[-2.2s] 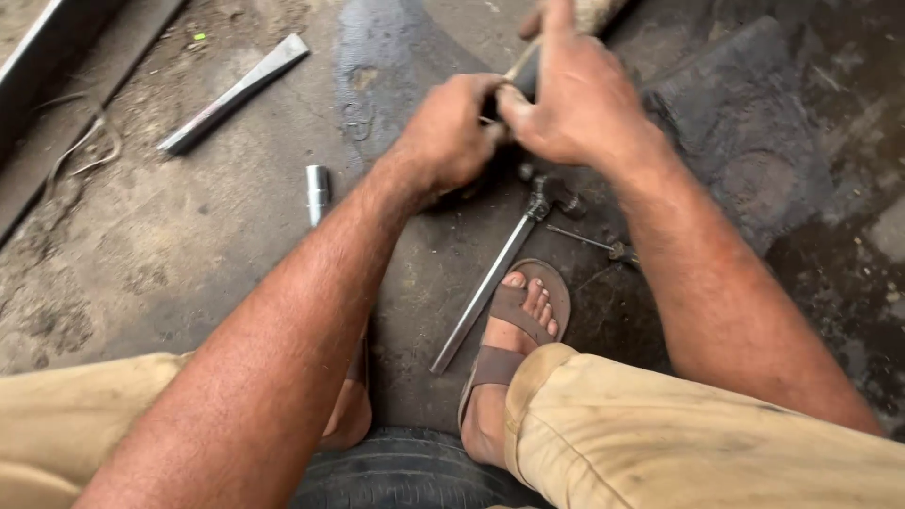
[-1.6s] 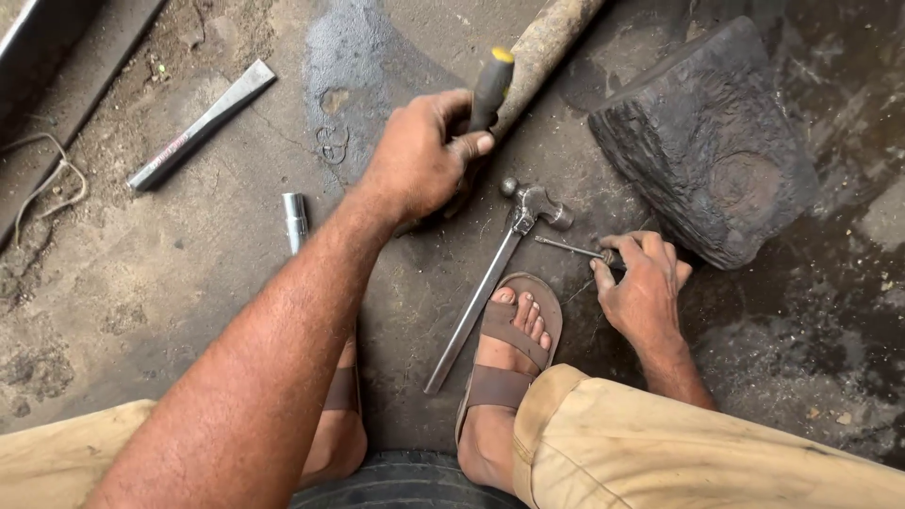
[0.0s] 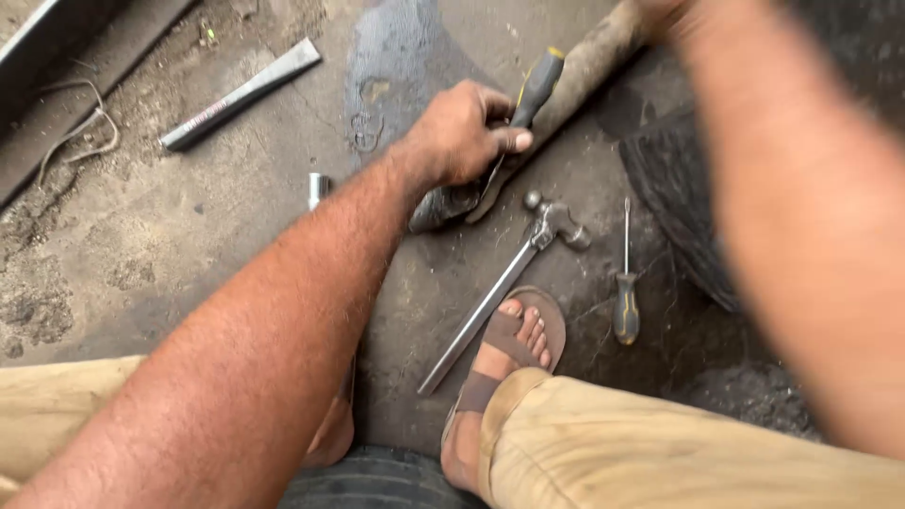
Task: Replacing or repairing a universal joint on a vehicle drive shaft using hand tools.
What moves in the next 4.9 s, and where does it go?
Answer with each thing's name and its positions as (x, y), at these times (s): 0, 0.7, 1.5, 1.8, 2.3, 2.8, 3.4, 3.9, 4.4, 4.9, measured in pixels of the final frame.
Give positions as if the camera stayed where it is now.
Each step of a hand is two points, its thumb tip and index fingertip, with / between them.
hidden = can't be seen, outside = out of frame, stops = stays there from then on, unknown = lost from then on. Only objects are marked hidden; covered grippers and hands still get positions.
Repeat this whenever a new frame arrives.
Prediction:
grey screwdriver with yellow cap: (520, 120) (508, 134) (509, 151) (510, 183) (525, 167) (520, 174) (521, 172) (536, 160) (528, 167) (520, 195)
drive shaft with universal joint: (577, 82) (557, 92) (584, 60) (560, 75) (557, 86) (552, 99) (567, 95) (587, 72) (568, 87) (564, 92)
left hand: (526, 138)/(518, 120) (512, 162)/(500, 135) (518, 178)/(513, 151) (421, 164)/(421, 137) (458, 231)/(442, 169) (518, 205)/(519, 153) (524, 194)/(516, 162) (529, 197)/(523, 164) (459, 245)/(435, 166) (445, 246)/(429, 177)

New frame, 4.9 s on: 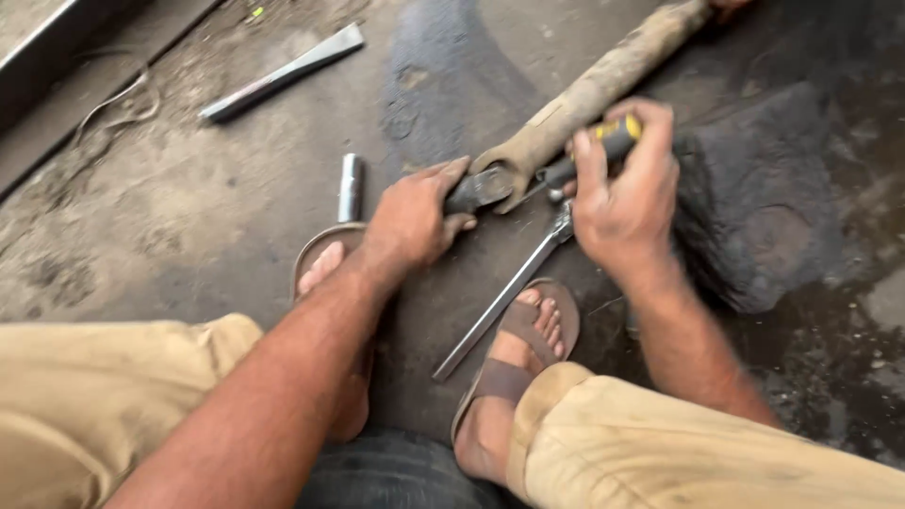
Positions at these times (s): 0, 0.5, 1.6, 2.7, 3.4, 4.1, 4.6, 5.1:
grey screwdriver with yellow cap: (557, 174) (615, 160) (537, 169) (511, 179) (524, 144) (480, 159) (468, 166) (460, 167)
dark screwdriver with orange cap: (631, 278) (631, 278) (631, 278) (631, 278) (631, 278) (663, 271) (694, 261) (642, 75)
drive shaft with universal joint: (594, 92) (570, 81) (553, 86) (541, 80) (522, 85) (608, 26) outside outside
left hand: (467, 223)/(459, 157) (468, 215)/(455, 147) (470, 218)/(462, 153) (510, 201)/(517, 180) (534, 172)/(542, 144) (497, 181)/(489, 152) (492, 179)/(479, 141) (467, 187)/(481, 164)
right hand: (586, 123)/(611, 107) (631, 138)/(664, 127) (547, 146)/(580, 131) (520, 99)/(541, 136) (529, 130)/(536, 83) (628, 296)/(660, 273) (698, 282)/(719, 269) (683, 54)/(669, 44)

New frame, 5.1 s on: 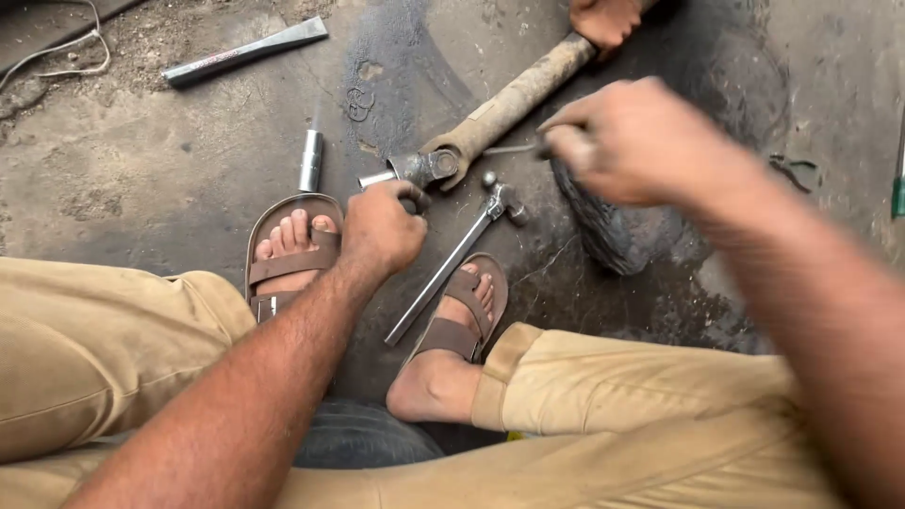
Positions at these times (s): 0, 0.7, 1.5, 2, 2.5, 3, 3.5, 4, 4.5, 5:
grey screwdriver with yellow cap: (410, 202) (414, 211) (409, 203) (425, 178) hidden hidden hidden hidden hidden hidden
dark screwdriver with orange cap: (544, 147) (513, 160) (511, 158) (502, 162) (492, 169) hidden hidden hidden hidden (535, 152)
left hand: (416, 219)/(426, 200) (409, 232)/(401, 218) (412, 230)/(397, 215) (426, 202)/(427, 199) (432, 213)/(417, 212) (442, 210)/(434, 204) (472, 210)/(470, 211) (466, 217)/(457, 218) (438, 224)/(432, 227) (435, 225)/(419, 220)
right hand: (570, 139)/(561, 129) (521, 135)/(530, 140) (515, 147)/(526, 139) (506, 154)/(518, 145) (500, 155)/(507, 145) (489, 162)/(496, 155) (493, 176)/(493, 157) (484, 181)/(482, 171) (488, 174)/(493, 171) (535, 141)/(545, 140)

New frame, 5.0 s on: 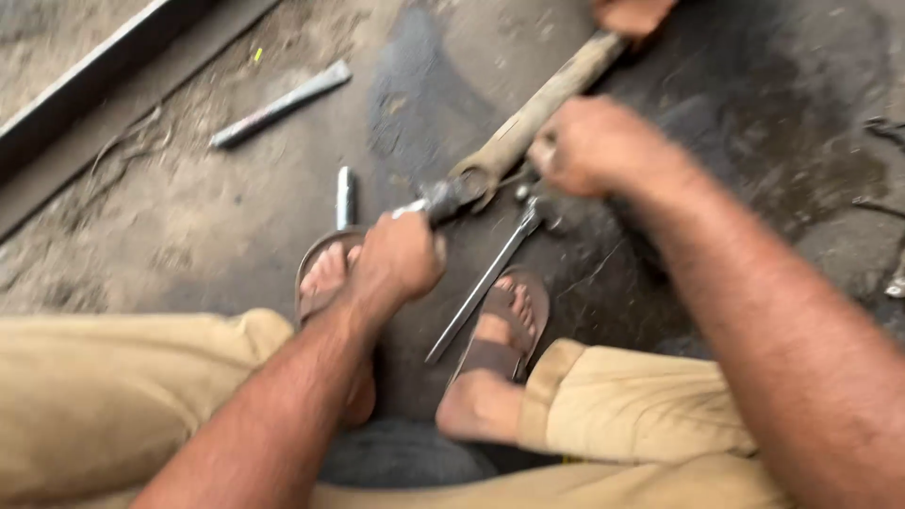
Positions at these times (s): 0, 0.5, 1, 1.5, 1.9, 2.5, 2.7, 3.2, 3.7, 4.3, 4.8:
grey screwdriver with yellow cap: hidden (442, 218) (442, 217) hidden hidden hidden hidden hidden hidden (501, 224) (519, 188)
dark screwdriver with orange cap: (529, 170) (514, 175) (502, 184) (508, 184) hidden hidden hidden hidden (493, 174) (487, 173) (500, 174)
drive shaft with universal joint: (540, 110) (540, 110) (540, 110) (540, 110) (540, 110) (540, 110) (540, 110) (540, 110) (514, 141) (493, 131) (506, 125)
left hand: (434, 249)/(420, 244) (440, 232)/(430, 232) (445, 236)/(434, 233) (443, 238)/(430, 237) (446, 234)/(432, 235) (452, 230)/(440, 231) (445, 240)/(440, 237) (440, 194)/(417, 179) (493, 205)/(485, 177) (491, 200)/(474, 170) (485, 195)/(528, 130)
right hand: (530, 157)/(545, 153) (516, 160)/(530, 160) (505, 172)/(529, 172) (510, 163)/(533, 161) (516, 166)/(535, 165) (525, 178)/(546, 173) (523, 173)/(542, 169) (472, 163)/(496, 163) (512, 129)/(522, 124) (511, 234)/(515, 226) (524, 194)/(562, 147)

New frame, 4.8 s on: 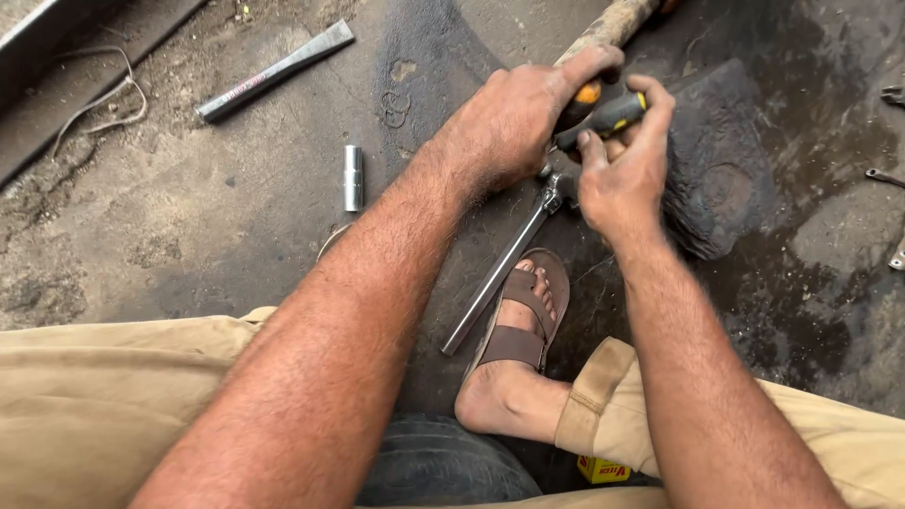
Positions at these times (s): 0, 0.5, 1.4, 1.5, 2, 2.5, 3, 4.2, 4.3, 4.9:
grey screwdriver with yellow cap: (583, 130) (603, 84) (575, 101) (577, 95) (591, 108) (574, 126) (591, 94) (621, 53) (622, 62) (617, 55)
dark screwdriver with orange cap: (568, 113) (562, 120) (540, 105) (542, 99) (555, 104) (559, 110) (576, 74) (552, 88) (554, 96) (561, 90)
drive shaft with universal joint: (587, 49) (597, 56) (604, 58) (612, 51) (625, 55) (637, 18) (578, 39) hidden hidden (592, 48)
left hand: (549, 139)/(605, 57) (567, 145)/(599, 70) (566, 137)/(563, 90) (564, 132)/(558, 78) (571, 137)/(564, 106) (560, 150)/(554, 124) (576, 117)/(574, 84) (565, 130)/(570, 114) (564, 132)/(567, 115) (569, 133)/(563, 108)
right hand: (588, 136)/(636, 78) (585, 132)/(598, 55) (574, 125)/(591, 50) (579, 125)/(590, 50) (607, 17)/(560, 47) (593, 12)/(548, 49) (601, 75)/(594, 64) (589, 41)/(608, 39) (581, 43)/(603, 31) (568, 47)/(606, 28)

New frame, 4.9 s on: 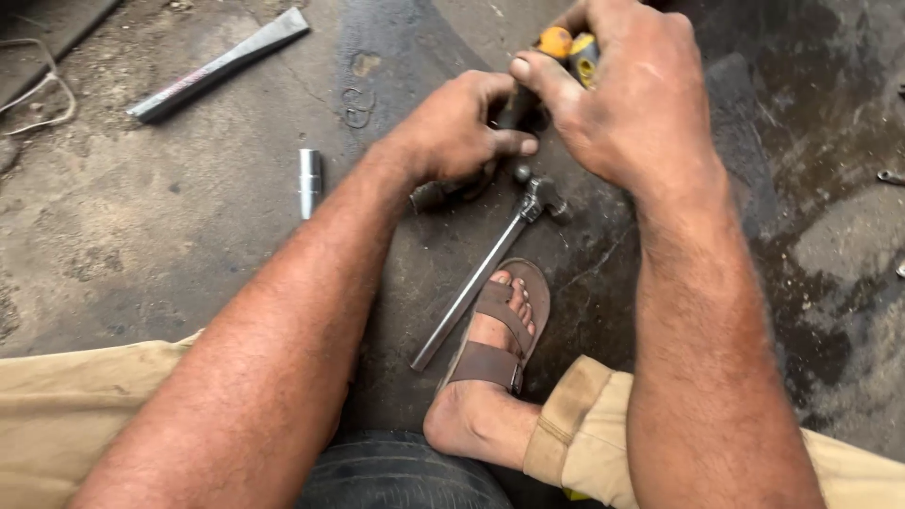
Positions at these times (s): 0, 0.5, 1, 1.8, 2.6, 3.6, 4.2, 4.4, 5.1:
grey screwdriver with yellow cap: (573, 68) (574, 80) (535, 70) (566, 63) (591, 44) (575, 70) (544, 103) (550, 76) (557, 73)
dark screwdriver with orange cap: (518, 105) (513, 119) (505, 69) (537, 65) (545, 49) (513, 103) (492, 133) (496, 111) (498, 112)
drive shaft with universal joint: (544, 64) (567, 51) (576, 32) outside outside (655, 11) (637, 33) (645, 14) (643, 7)
left hand: (532, 148)/(523, 118) (532, 160)/(538, 114) (544, 111)/(551, 92) (545, 105)/(571, 70) (573, 111)/(570, 70) (570, 98)/(573, 83) (537, 135)/(543, 116) (540, 123)/(542, 114) (551, 110)/(553, 104)
right hand: (518, 63)/(559, 38) (516, 84)/(553, 46) (479, 87)/(527, 54) (511, 87)/(558, 49) (520, 63)/(563, 29) (572, 75)/(586, 18) (536, 115)/(531, 44) (536, 110)/(536, 31) (544, 85)/outside

